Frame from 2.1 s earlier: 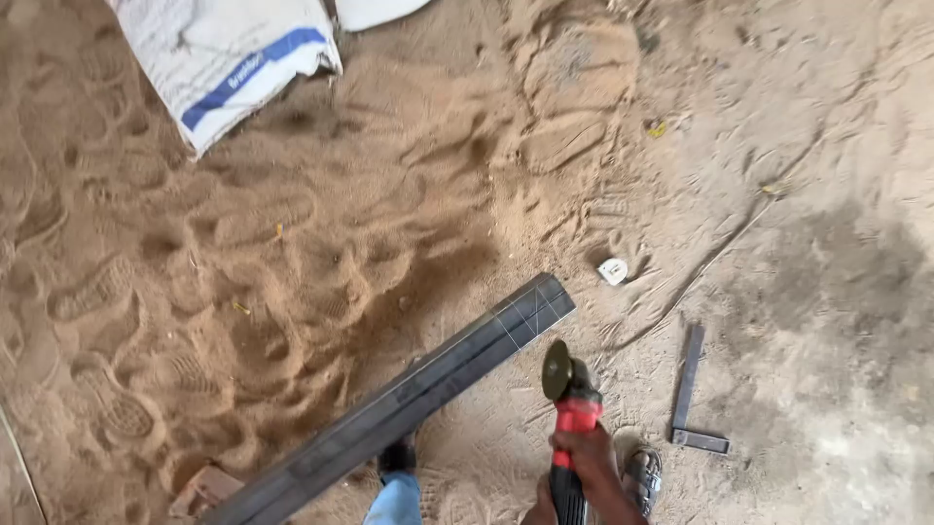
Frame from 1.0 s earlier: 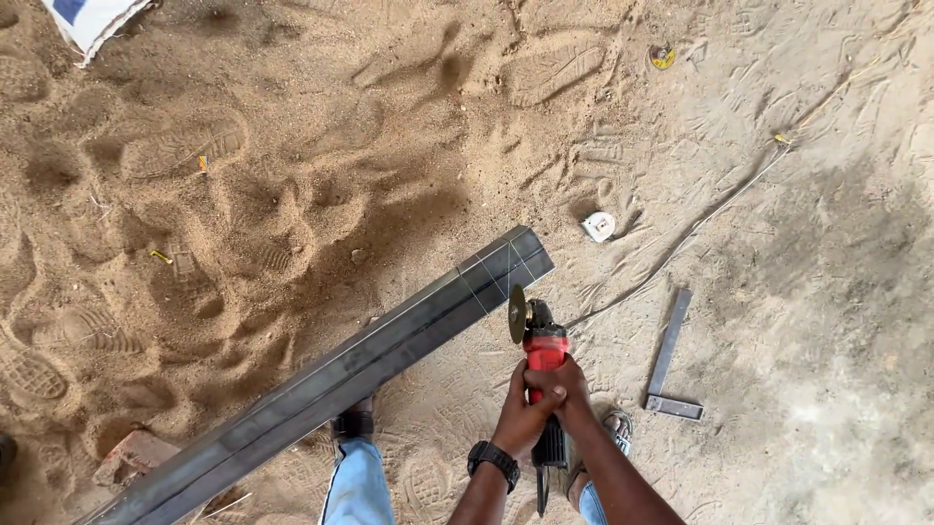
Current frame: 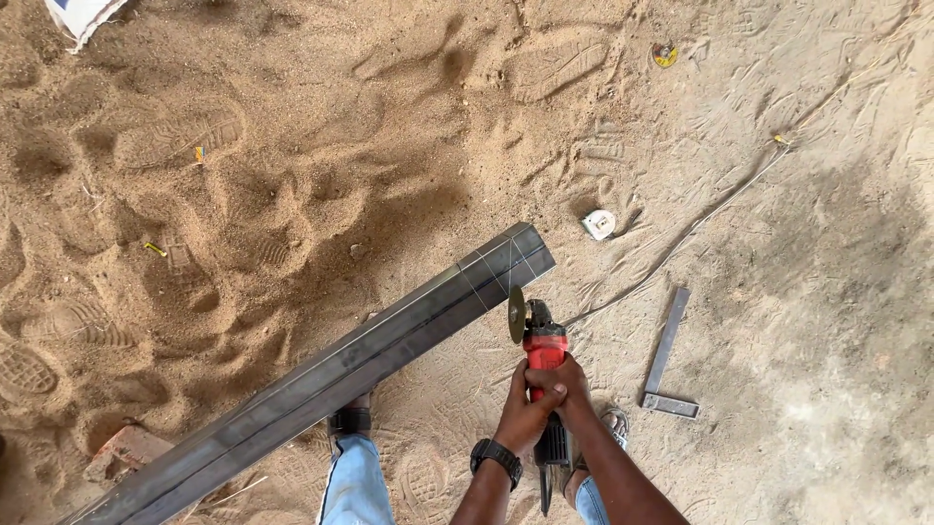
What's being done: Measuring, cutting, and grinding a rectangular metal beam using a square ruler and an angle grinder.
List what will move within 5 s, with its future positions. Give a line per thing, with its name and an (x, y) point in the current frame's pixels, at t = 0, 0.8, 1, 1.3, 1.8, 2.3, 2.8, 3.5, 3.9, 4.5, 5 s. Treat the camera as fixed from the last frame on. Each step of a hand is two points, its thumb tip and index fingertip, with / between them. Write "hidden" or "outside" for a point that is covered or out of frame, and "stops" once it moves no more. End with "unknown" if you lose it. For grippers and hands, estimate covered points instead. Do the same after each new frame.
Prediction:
red and black angle grinder: (546, 365) (546, 361) (546, 359) (549, 357) (553, 350) (554, 345) (557, 339) (556, 337) (558, 336) (560, 331) (564, 329)
left hand: (562, 388)/(528, 358) (562, 384)/(527, 355) (561, 381)/(527, 353) (562, 378)/(528, 352) (565, 369)/(536, 343) (566, 364)/(532, 340) (570, 358)/(538, 334) (570, 355)/(543, 332) (571, 353)/(541, 330) (572, 349)/(542, 328) (577, 349)/(549, 324)
right hand: (530, 374)/(541, 358) (531, 371)/(541, 357) (530, 369)/(539, 356) (532, 369)/(543, 358) (538, 359)/(545, 355) (538, 354)/(542, 351) (541, 350)/(545, 351) (542, 347)/(546, 345) (545, 345)/(548, 345) stops

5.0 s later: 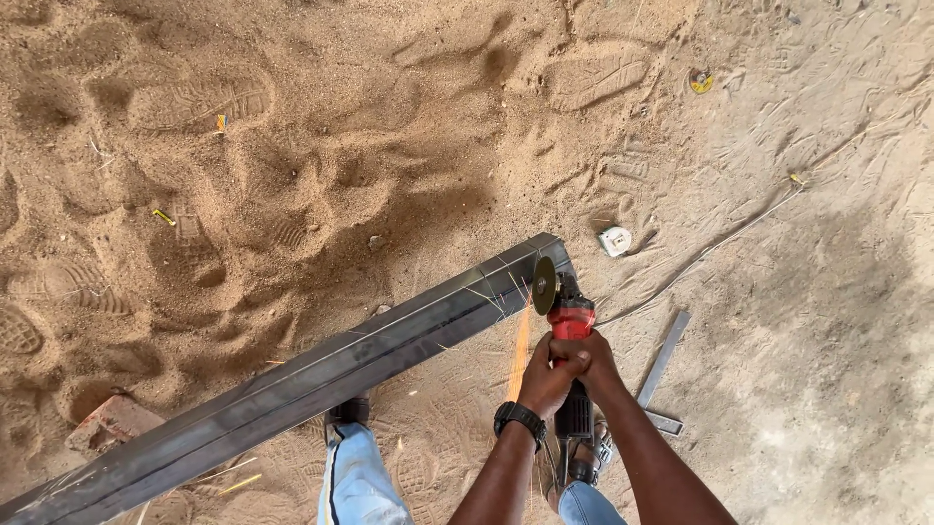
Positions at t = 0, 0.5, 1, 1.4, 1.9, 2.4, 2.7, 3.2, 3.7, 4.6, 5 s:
red and black angle grinder: (571, 337) (573, 335) (576, 330) (576, 329) (577, 323) (576, 316) (576, 333) (572, 351) (575, 338) (575, 321) (574, 347)
left hand: (586, 357)/(556, 330) (587, 355)/(558, 329) (591, 348)/(574, 328) (591, 345)/(575, 326) (592, 342)/(572, 321) (593, 332)/(578, 316) (592, 351)/(577, 336) (588, 372)/(556, 344) (590, 357)/(566, 334) (590, 340)/(577, 333) (591, 367)/(565, 343)
right hand: (555, 346)/(558, 347) (558, 346)/(560, 346) (561, 339)/(563, 338) (562, 338)/(564, 340) (562, 333)/(563, 333) (561, 326)/(563, 328) (561, 343)/(563, 346) (557, 362)/(561, 357) (560, 346)/(562, 343) (559, 333)/(563, 334) (560, 358)/(563, 358)

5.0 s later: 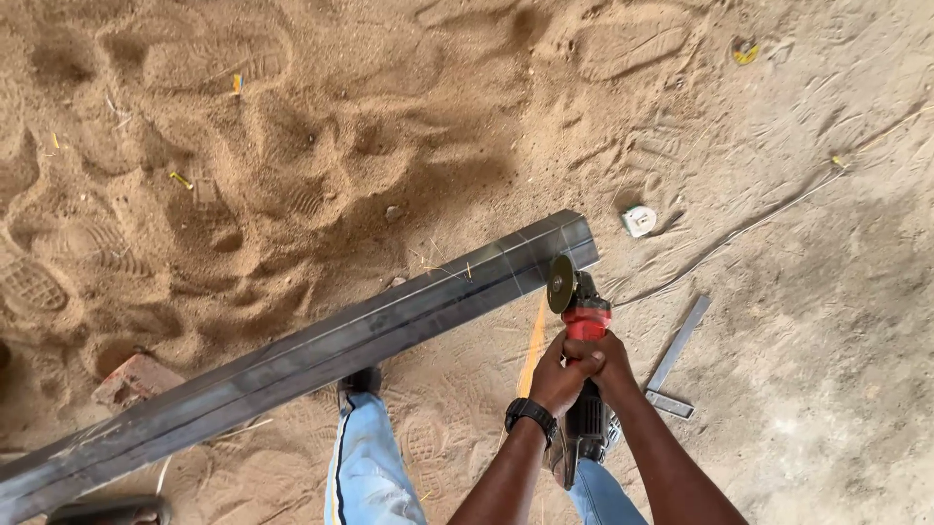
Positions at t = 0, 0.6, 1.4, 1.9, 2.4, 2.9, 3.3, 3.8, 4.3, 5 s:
red and black angle grinder: (585, 337) (584, 340) (584, 336) (587, 326) (591, 322) (626, 337) (673, 475) (706, 521) (670, 454) (618, 376)
left hand: (601, 359)/(575, 333) (597, 360)/(567, 333) (598, 356)/(577, 330) (601, 345)/(579, 322) (605, 339)/(593, 326) (644, 376)/(606, 326) outside/(651, 466) outside/(706, 522) (699, 499)/(654, 441) (639, 403)/(597, 365)
right hand: (570, 347)/(572, 348) (568, 349)/(570, 346) (568, 348)/(569, 347) (569, 337)/(573, 337) (575, 333)/(581, 333) (604, 340)/(609, 334) (643, 472)/(649, 453) (673, 520)/(674, 493) (657, 475)/(655, 431) (604, 390)/(611, 368)

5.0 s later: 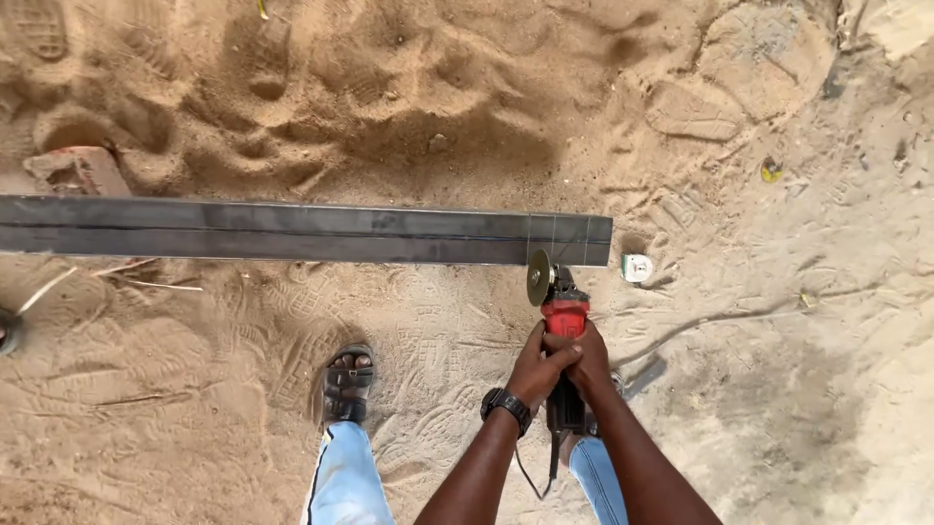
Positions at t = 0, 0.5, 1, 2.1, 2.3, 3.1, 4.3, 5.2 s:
red and black angle grinder: (565, 330) (564, 331) (568, 327) (576, 291) (576, 285) (575, 263) (574, 245) (574, 233)
left hand: (578, 350)/(547, 320) (577, 351)/(552, 320) (581, 350)/(547, 319) (584, 306)/(575, 293) (586, 299)/(576, 293) (583, 278)/(573, 279) (581, 257)/(572, 258) (582, 247)/(574, 242)
right hand: (548, 336)/(559, 325) (544, 341)/(563, 330) (549, 337)/(569, 325) (561, 302)/(568, 302) (563, 294)/(570, 295) (566, 269)/(571, 266) (567, 248)/(570, 253) (568, 237)/(571, 238)

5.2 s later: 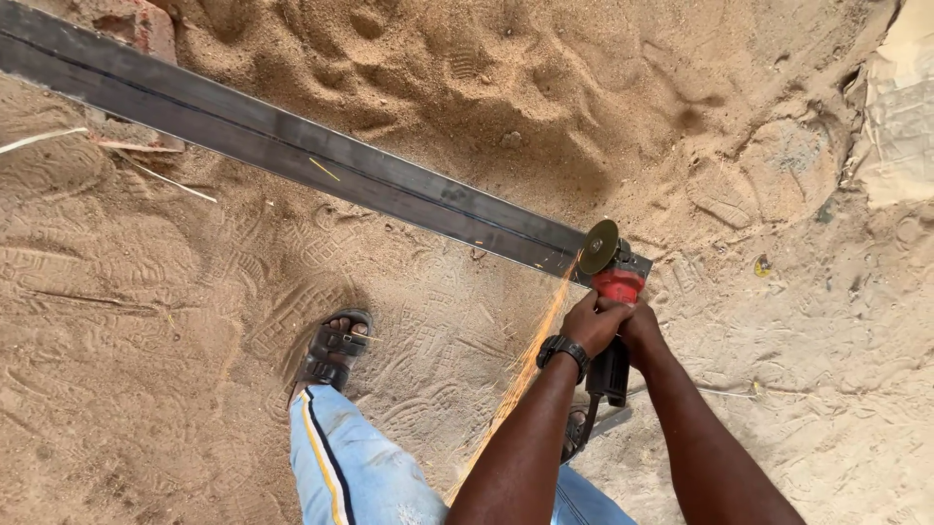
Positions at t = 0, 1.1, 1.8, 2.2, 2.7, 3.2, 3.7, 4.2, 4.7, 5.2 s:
red and black angle grinder: (616, 296) (595, 335) (595, 337) (597, 332) (598, 332) (598, 327) (603, 323) (604, 317) (606, 310) (615, 309)
left hand: (631, 311)/(614, 304) (607, 348)/(593, 344) (604, 350)/(592, 341) (604, 347)/(590, 344) (607, 348)/(593, 340) (608, 341)/(595, 332) (612, 335)/(596, 328) (615, 328)/(601, 330) (617, 322)/(601, 323) (630, 326)/(611, 319)
right hand: (605, 297)/(604, 300) (581, 338)/(583, 339) (580, 339)/(583, 342) (579, 336)/(582, 337) (581, 335)/(584, 336) (583, 334)/(585, 336) (585, 328)/(588, 331) (588, 323)/(589, 326) (589, 317)/(589, 321) (598, 318)/(599, 319)

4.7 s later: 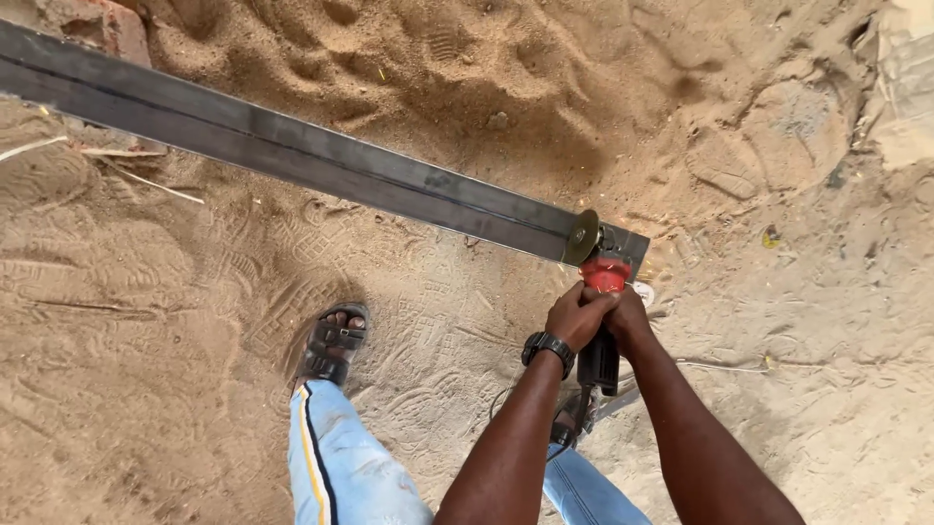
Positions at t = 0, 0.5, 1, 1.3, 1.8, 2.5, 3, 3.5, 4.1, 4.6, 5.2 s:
red and black angle grinder: (604, 284) (615, 284) (652, 362) (611, 411) (549, 521) (493, 476) (501, 430) (507, 452) stops
long rectangular metal beam: (327, 160) (327, 160) (327, 160) (327, 160) (327, 160) (327, 160) (327, 160) (327, 160) (368, 261) (381, 261) (378, 287)
left hand: (615, 297)/(599, 298) (629, 301)/(610, 294) (637, 475)/(651, 436) (570, 520)/(585, 484) outside (298, 242)/(341, 153) (289, 220)/(329, 151) (285, 224)/(318, 154) (288, 216)/(327, 146) (284, 213)/(315, 152) (271, 224)/(315, 171)
right hand: (587, 292)/(588, 296) (597, 293)/(598, 294) (629, 352)/(616, 360) (580, 405)/(568, 414) (521, 520)/(514, 509) (475, 472)/(487, 476) (485, 419)/(504, 434) (515, 375)/(525, 366) (565, 301)/(561, 280) (562, 299)/(551, 284) (560, 322)/(543, 313)

